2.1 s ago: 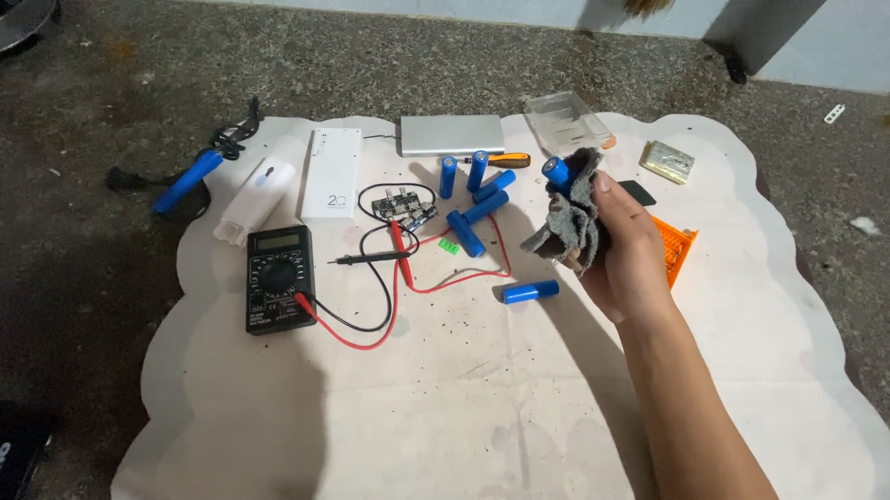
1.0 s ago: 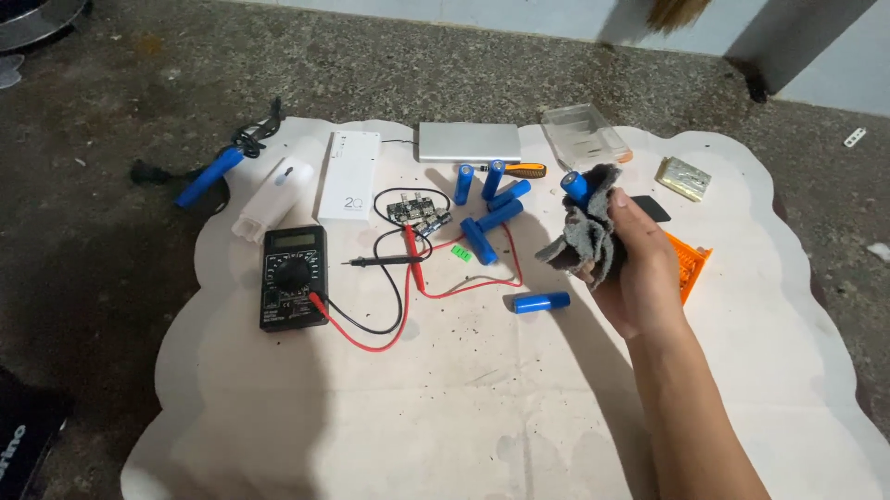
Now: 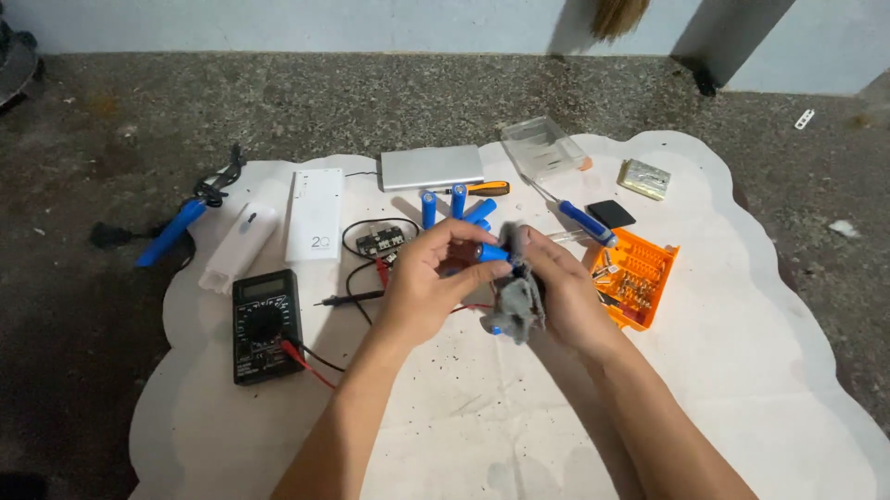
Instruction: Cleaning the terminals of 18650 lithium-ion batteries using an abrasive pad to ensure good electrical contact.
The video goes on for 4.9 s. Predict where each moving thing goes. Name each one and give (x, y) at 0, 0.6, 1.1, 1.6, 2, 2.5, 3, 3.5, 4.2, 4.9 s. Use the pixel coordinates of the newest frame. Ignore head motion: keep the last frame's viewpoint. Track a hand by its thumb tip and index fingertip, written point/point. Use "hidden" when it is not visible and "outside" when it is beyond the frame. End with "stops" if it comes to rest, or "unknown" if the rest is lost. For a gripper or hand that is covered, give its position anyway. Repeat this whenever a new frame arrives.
gray abrasive cloth pad: (516, 292) (549, 235) (553, 229) (547, 234) (546, 234) (550, 231) (553, 226) (557, 220) (530, 244) (531, 237)
blue 18650 battery: (492, 256) (473, 241) (494, 227) (485, 236) (483, 235) (489, 236) (492, 235) stops
left hand: (506, 266)/(492, 238) (455, 224)/(463, 202) (492, 239)/(493, 217) (488, 242)/(492, 227) (481, 237)/(480, 229) (485, 241)/(490, 224) (480, 238)/(493, 223) (485, 242)/(486, 227) (482, 238)/(482, 233) (490, 246)/(481, 232)
right hand: (519, 248)/(503, 251) (568, 221)/(549, 198) (583, 217)/(568, 181) (567, 218)/(544, 192) (571, 219)/(551, 195) (572, 221)/(550, 192) (581, 218)/(558, 189) (594, 216)/(566, 184) (548, 238)/(519, 203) (548, 225)/(521, 194)

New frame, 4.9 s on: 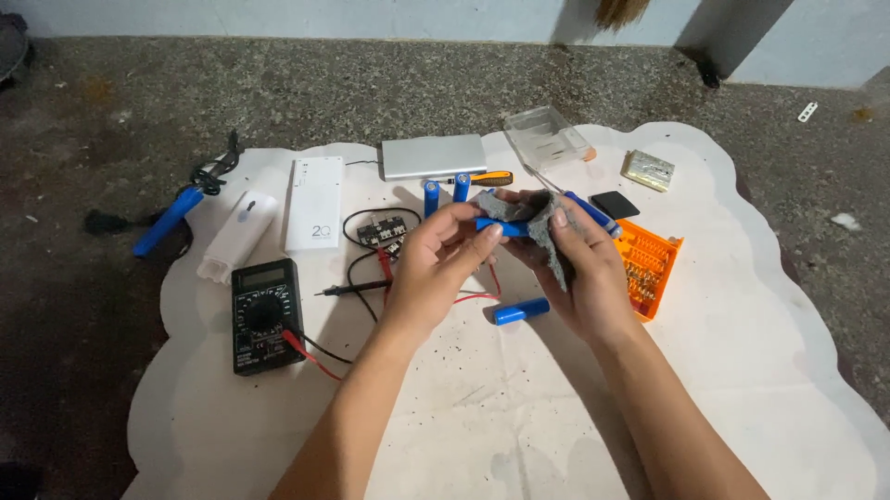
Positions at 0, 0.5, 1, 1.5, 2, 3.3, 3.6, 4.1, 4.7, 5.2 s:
gray abrasive cloth pad: (540, 225) (534, 232) (535, 244) (512, 259) (540, 246) (551, 235) (548, 234) (550, 236) (538, 236) (543, 241)
blue 18650 battery: (503, 226) (490, 223) (493, 223) (502, 230) (510, 238) (508, 229) (507, 228) (503, 226) (505, 225) (500, 244)
left hand: (497, 235)/(488, 221) (497, 238)/(490, 209) (498, 238)/(494, 206) (479, 222)/(480, 263) (502, 242)/(506, 224) (479, 221)/(489, 214) (478, 221)/(488, 214) (472, 214)/(484, 215) (493, 236)/(489, 214) (476, 213)/(483, 253)
right hand: (558, 213)/(529, 182) (536, 226)/(520, 197) (524, 232)/(499, 225) (495, 265)/(497, 237) (543, 214)/(531, 235) (549, 217)/(530, 219) (548, 219)/(527, 219) (565, 215)/(534, 210) (557, 216)/(518, 202) (543, 230)/(520, 216)

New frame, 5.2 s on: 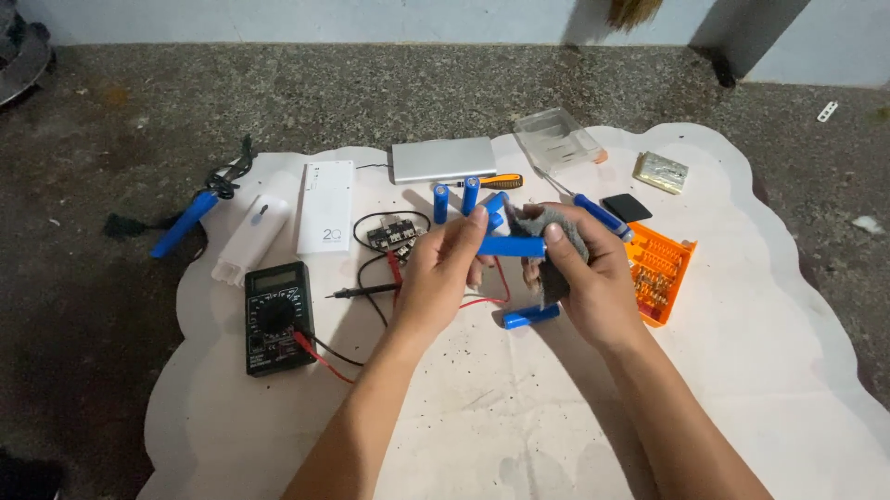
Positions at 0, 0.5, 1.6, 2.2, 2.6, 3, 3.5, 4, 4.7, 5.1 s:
gray abrasive cloth pad: (553, 243) (574, 217) (560, 232) (549, 232) (526, 244) (518, 257) (522, 245) (524, 246) (565, 208) (511, 254)
blue 18650 battery: (510, 246) (508, 218) (516, 241) (506, 231) (489, 214) (493, 221) (502, 226) (495, 226) (499, 225) (502, 236)
left hand: (486, 215)/(493, 255) (488, 227)/(482, 211) (498, 229)/(506, 214) (489, 226)/(480, 210) (501, 236)/(492, 205) (504, 234)/(497, 212) (494, 231)/(492, 203) (475, 216)/(475, 218) (508, 236)/(501, 206) (490, 243)/(489, 235)
right hand: (554, 232)/(530, 218) (611, 198)/(573, 184) (584, 202)/(559, 215) (588, 198)/(546, 201) (510, 257)/(513, 211) (522, 234)/(518, 221) (534, 216)/(524, 214) (525, 223)/(520, 207) (569, 194)/(561, 167) (514, 253)/(513, 234)

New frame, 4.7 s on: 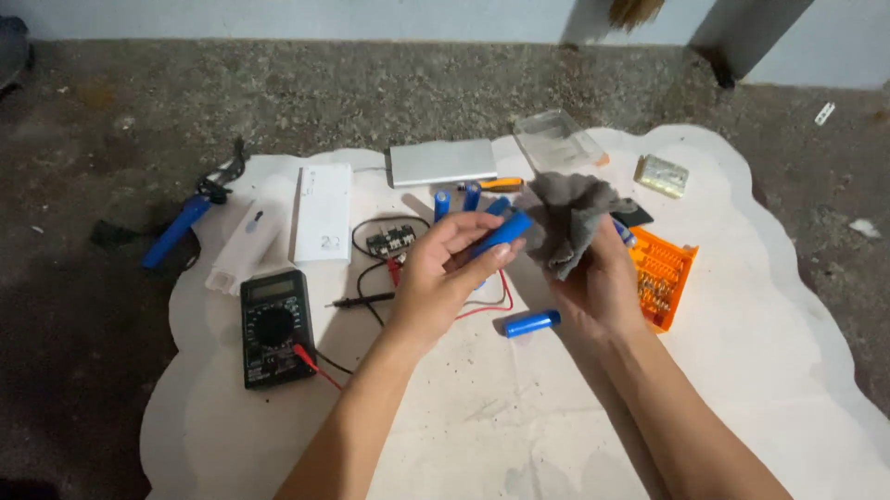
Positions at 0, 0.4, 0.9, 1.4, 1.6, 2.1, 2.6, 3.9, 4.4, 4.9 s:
gray abrasive cloth pad: (567, 218) (512, 264) (534, 260) (542, 257) (540, 261) (555, 258) (556, 257) (561, 250) (557, 258) (553, 264)
blue 18650 battery: (501, 236) (503, 247) (507, 260) (511, 248) (506, 249) (520, 255) (515, 247) (521, 247) (516, 245) (519, 254)
left hand: (510, 248)/(502, 215) (491, 254)/(489, 245) (518, 258)/(510, 252) (491, 232)/(498, 243) (497, 239)/(502, 242) (501, 247)/(504, 246) (495, 242)/(500, 242) (512, 252)/(508, 237) (504, 243)/(508, 239) (507, 250)/(511, 244)
right hand: (572, 203)/(564, 176) (515, 263)/(514, 243) (540, 223)/(530, 239) (555, 237)/(533, 244) (550, 239)/(533, 243) (556, 235)/(530, 235) (557, 236)/(528, 230) (565, 232)/(533, 227) (553, 244)/(528, 232) (556, 245)/(531, 237)

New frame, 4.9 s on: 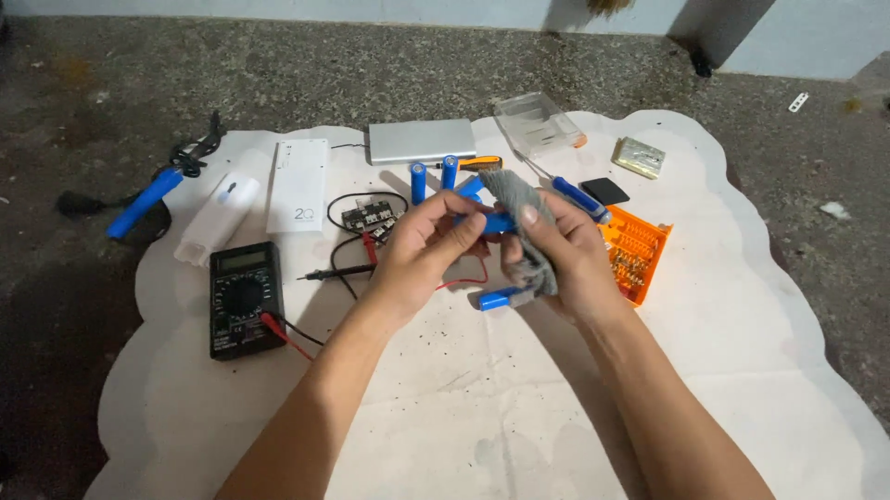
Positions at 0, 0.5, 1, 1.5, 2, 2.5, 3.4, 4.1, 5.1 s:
gray abrasive cloth pad: (526, 233) (533, 230) (525, 232) (537, 187) (485, 200) (491, 214) (530, 249) (547, 229) (599, 220)
blue 18650 battery: (492, 224) (501, 223) (484, 205) (512, 234) (458, 192) (515, 220) (496, 228) (510, 219) (552, 211)
left hand: (480, 218)/(485, 215) (494, 239)/(484, 220) (490, 226)/(488, 192) (510, 244)/(504, 196) (463, 197)/(454, 180) (486, 223)/(477, 202) (491, 232)/(497, 217) (493, 233)/(486, 217) (407, 180)/(405, 172)
right hand: (528, 212)/(505, 207) (530, 213)/(511, 207) (514, 209)/(502, 203) (556, 187)/(548, 162) (491, 225)/(482, 206) (489, 232)/(493, 188) (538, 208)/(513, 241) (556, 199)/(534, 211) (549, 213)/(560, 195)

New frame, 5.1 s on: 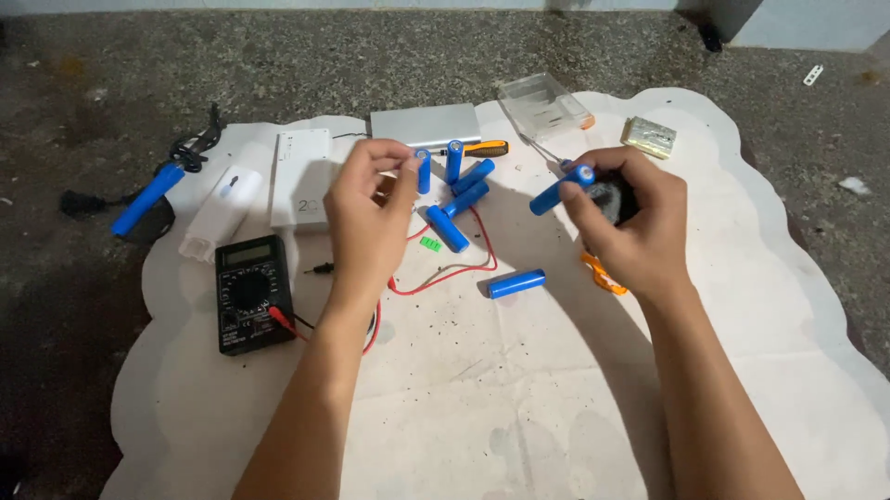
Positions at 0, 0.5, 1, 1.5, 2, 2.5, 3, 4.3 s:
gray abrasive cloth pad: (609, 199) (563, 226) (614, 195) (612, 195) (599, 189) (487, 217) (548, 181) (527, 265)
blue 18650 battery: (560, 190) (528, 230) (527, 227) (527, 227) (527, 227) hidden hidden hidden
blue 18650 battery: (516, 283) (516, 283) (516, 283) (516, 274) (503, 195) (523, 217) (545, 241) hidden
left hand: (410, 163)/(408, 155) (408, 171)/(405, 157) (529, 304)/(525, 278) (512, 283)/(520, 256) (491, 195)/(503, 153) (496, 206)/(504, 167) (529, 229)/(546, 207) (503, 237)/(499, 168)
right hand: (558, 193)/(568, 174) (530, 234)/(534, 212) (585, 158)/(577, 172) (599, 148)/(582, 165) (611, 163)/(620, 142) (532, 225)/(486, 171) (553, 199)/(564, 137) (535, 237)/(511, 246)

